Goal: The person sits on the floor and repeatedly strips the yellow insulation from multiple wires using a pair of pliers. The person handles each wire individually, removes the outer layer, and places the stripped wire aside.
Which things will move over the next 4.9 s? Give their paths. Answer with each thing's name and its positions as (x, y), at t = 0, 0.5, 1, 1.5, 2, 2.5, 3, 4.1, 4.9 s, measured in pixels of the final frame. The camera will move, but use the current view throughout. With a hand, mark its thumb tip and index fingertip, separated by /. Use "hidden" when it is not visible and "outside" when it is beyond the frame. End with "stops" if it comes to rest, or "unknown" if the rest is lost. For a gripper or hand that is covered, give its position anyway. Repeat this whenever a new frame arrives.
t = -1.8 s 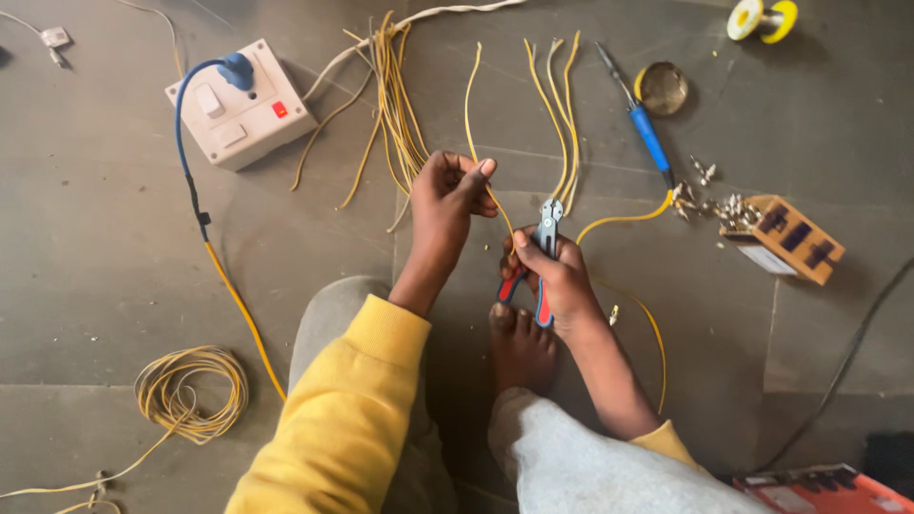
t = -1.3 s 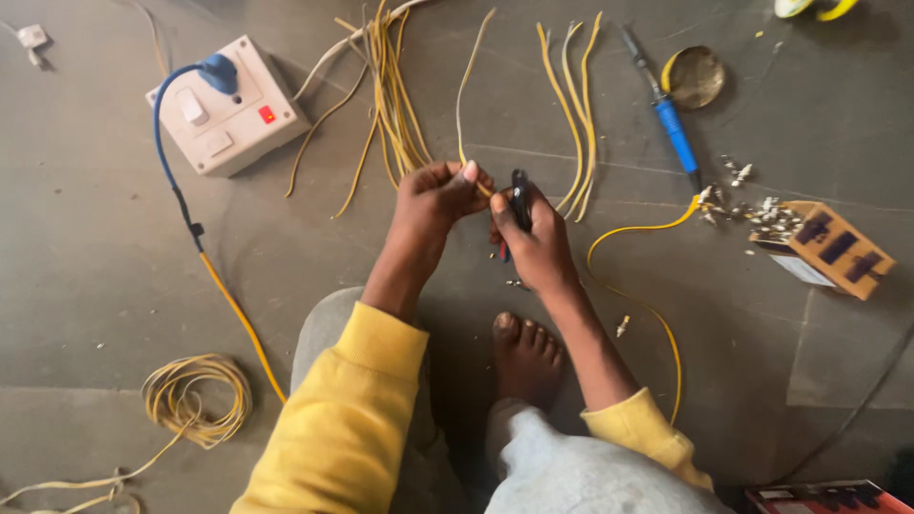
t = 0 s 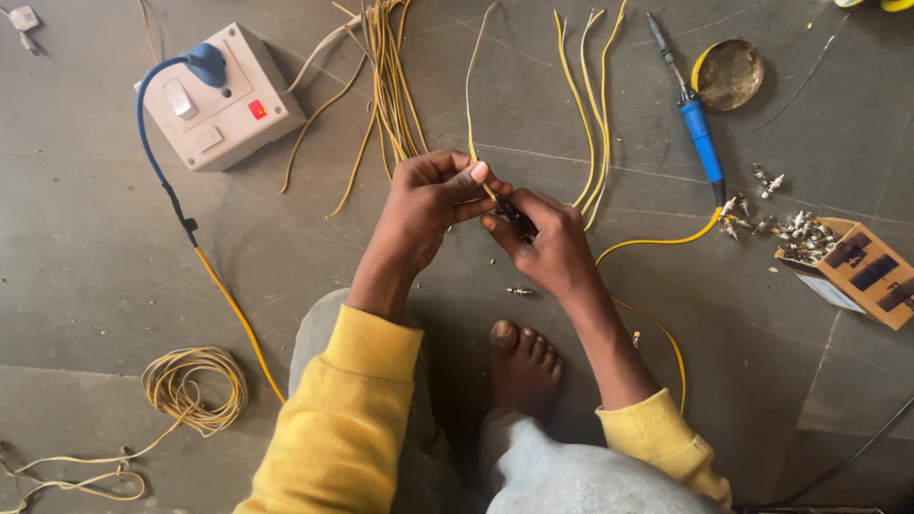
pliers with red and blue handles: (517, 220) (517, 221) (517, 220) (519, 220) (530, 244) (529, 252) (572, 243) (553, 227) (559, 221)
short yellow and white wire: (471, 136) (475, 138) (470, 141) (463, 141) (484, 158) (494, 170) (477, 157) (510, 207) (510, 189)
left hand: (483, 165)/(487, 179) (486, 174)/(494, 183) (486, 174)/(494, 180) (482, 172)/(491, 179) (496, 189)/(511, 201) (501, 212)/(518, 215) (495, 201)/(511, 201) (517, 216)/(523, 202) (534, 206)/(515, 194)
right hand: (489, 219)/(501, 197) (488, 221)/(497, 193) (485, 220)/(501, 197) (488, 220)/(500, 186) (499, 241)/(515, 220) (495, 250)/(519, 235) (544, 227)/(540, 221) (522, 224)/(542, 203) (536, 207)/(552, 196)

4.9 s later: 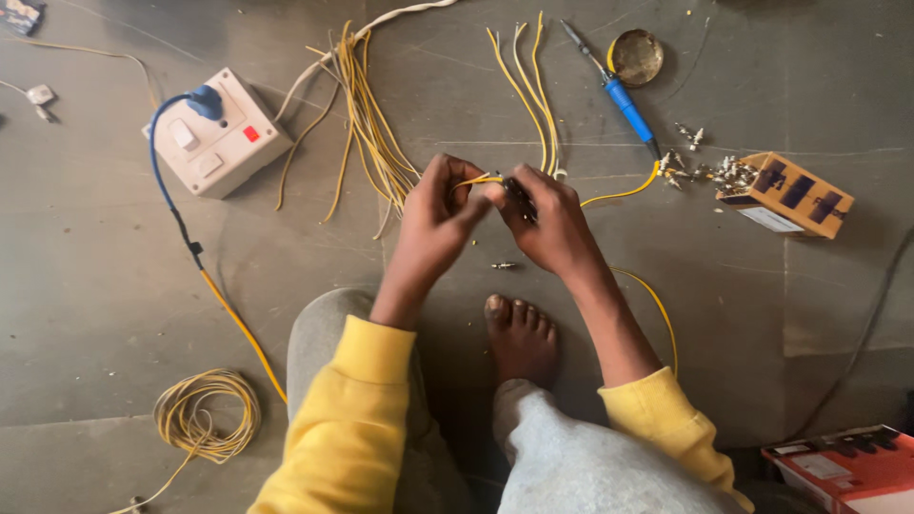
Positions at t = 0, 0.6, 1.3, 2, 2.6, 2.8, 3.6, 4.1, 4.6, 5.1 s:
pliers with red and blue handles: (521, 201) (518, 207) (520, 206) (523, 185) (523, 189) (524, 189) (558, 181) (566, 175) (538, 188) (536, 194)
short yellow and white wire: (474, 181) (486, 196) (475, 198) (489, 170) (489, 174) (489, 174) (483, 174) (512, 179) (500, 171) (501, 174)
left hand: (497, 188)/(479, 185) (482, 196)/(490, 191) (504, 209)/(481, 195) (485, 171)/(491, 175) (486, 174)/(497, 178) (487, 173)/(493, 177) (478, 168)/(491, 168) (509, 187)/(511, 181) (498, 170)/(508, 165) (500, 175)/(508, 173)
right hand: (500, 194)/(510, 182) (501, 207)/(502, 191) (496, 209)/(508, 191) (507, 182)/(529, 180) (507, 185)/(519, 180) (507, 190)/(527, 184) (523, 172)/(532, 169) (537, 161)/(532, 173) (518, 186)/(536, 175) (507, 189)/(528, 190)

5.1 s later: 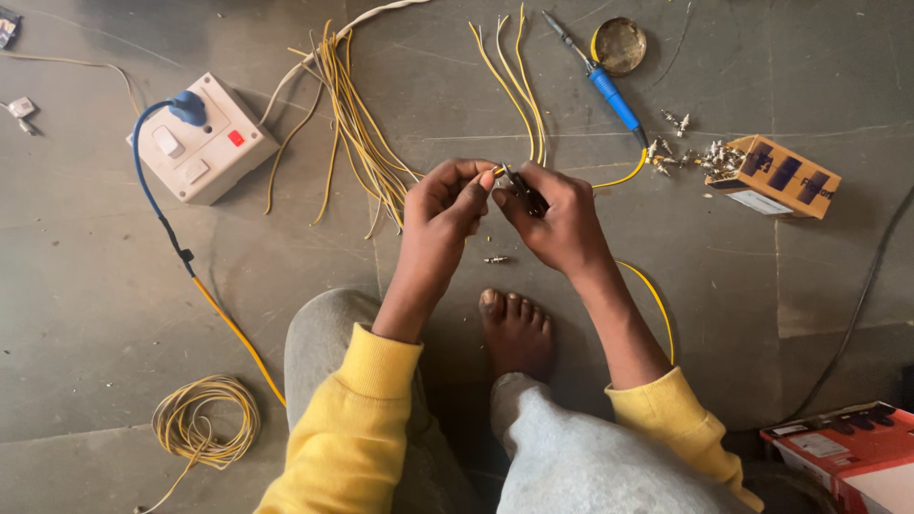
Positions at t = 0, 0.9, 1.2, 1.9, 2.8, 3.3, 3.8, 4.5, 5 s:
pliers with red and blue handles: (526, 194) (539, 197) (526, 235) (490, 279) (481, 287) (594, 168) (565, 174) (539, 137) (522, 161)
short yellow and white wire: (490, 176) (469, 168) (478, 214) (451, 232) (449, 246) (559, 134) (534, 137) stops
short yellow and white wire: hidden hidden hidden hidden hidden hidden hidden (362, 160) (392, 199)
left hand: (488, 177)/(497, 175) (501, 170)/(487, 167) (482, 172)/(491, 152) (447, 168)/(437, 162) (391, 160)/(415, 164) (383, 197)/(361, 206) (379, 195)/(363, 202) (397, 189)/(388, 182) (432, 225)/(418, 216)
right hand: (496, 190)/(518, 190) (513, 195)/(513, 191) (505, 229)/(498, 238) (463, 285)/(458, 284) (455, 285)/(452, 285) (565, 164)/(565, 150) (543, 172)/(549, 173) (517, 140)/(546, 154) unknown

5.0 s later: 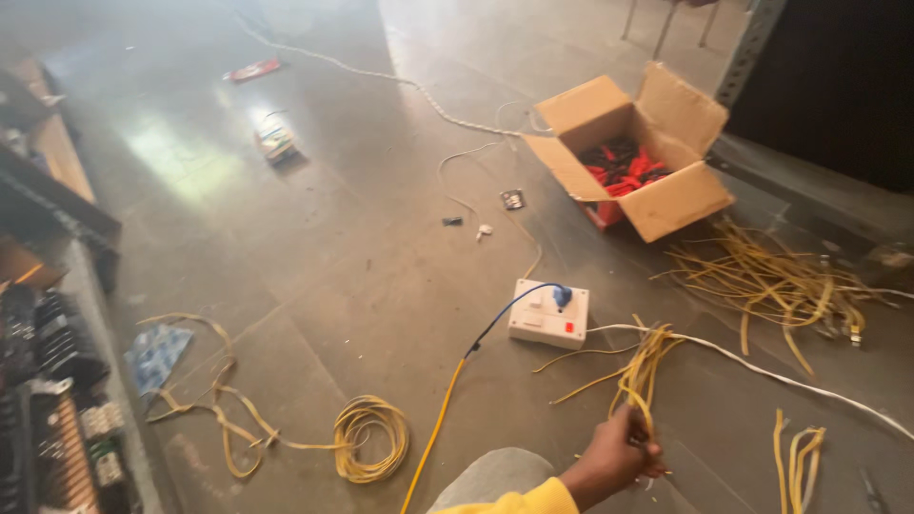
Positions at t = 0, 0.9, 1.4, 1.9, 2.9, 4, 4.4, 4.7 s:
pliers with red and blue handles: (761, 470) (714, 477) (712, 487) (700, 481) (672, 448) (675, 499) (693, 509) (705, 502)
short yellow and white wire: (638, 400) (674, 381) (672, 395) (656, 391) (610, 378) (609, 406) (623, 411) (633, 402)
left hand: (654, 443)/(647, 427) (700, 428)/(687, 414) (699, 438)/(687, 427) (692, 439)/(682, 431) (587, 412)/(577, 420) outside outside outside

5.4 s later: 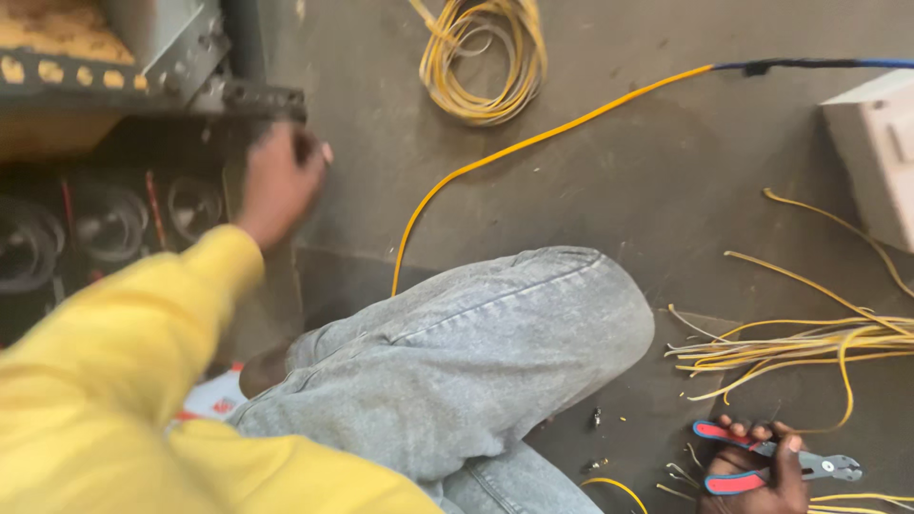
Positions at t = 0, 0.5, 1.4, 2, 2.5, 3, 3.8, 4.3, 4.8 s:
pliers with red and blue handles: (774, 460) (790, 465) (768, 435) (784, 440) (780, 440) (779, 439) (776, 433) stops
short yellow and white wire: (843, 350) outside (883, 377) (886, 377) (882, 378) (869, 374) stops
left hand: (334, 154)/(320, 149) outside/(858, 413) (857, 429)/(827, 424) (849, 431)/(829, 426) (845, 434)/(829, 431) (844, 424)/(826, 425) stops
right hand: (799, 446)/(774, 439) (828, 439)/(810, 434) (771, 419)/(779, 429) (791, 423)/(789, 435) (785, 424)/(789, 435) (784, 421)/(791, 431) (779, 416)/(786, 426) stops

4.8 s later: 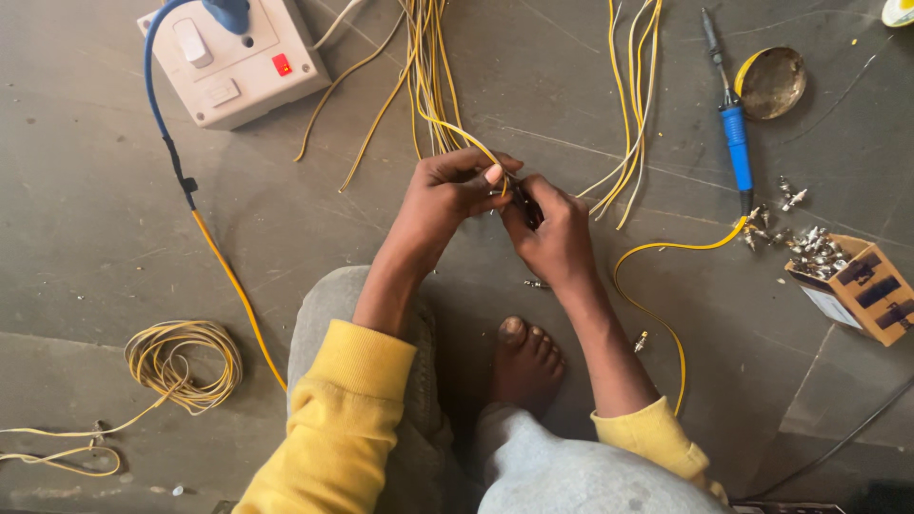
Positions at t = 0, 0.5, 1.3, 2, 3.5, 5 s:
pliers with red and blue handles: (526, 206) (527, 202) (527, 199) (527, 185) (534, 191) (544, 182)
short yellow and white wire: (451, 127) (451, 125) (455, 125) (456, 122) (506, 179) (512, 170)
left hand: (500, 168)/(514, 165) (503, 167)/(515, 161) (504, 164)/(520, 159) (488, 145)/(506, 148) (520, 178)/(503, 163) (506, 166)/(515, 155)
right hand: (506, 197)/(518, 194) (510, 195)/(523, 193) (507, 197)/(521, 190) (510, 197)/(518, 175) (516, 182)/(528, 181) (531, 179)/(541, 170)

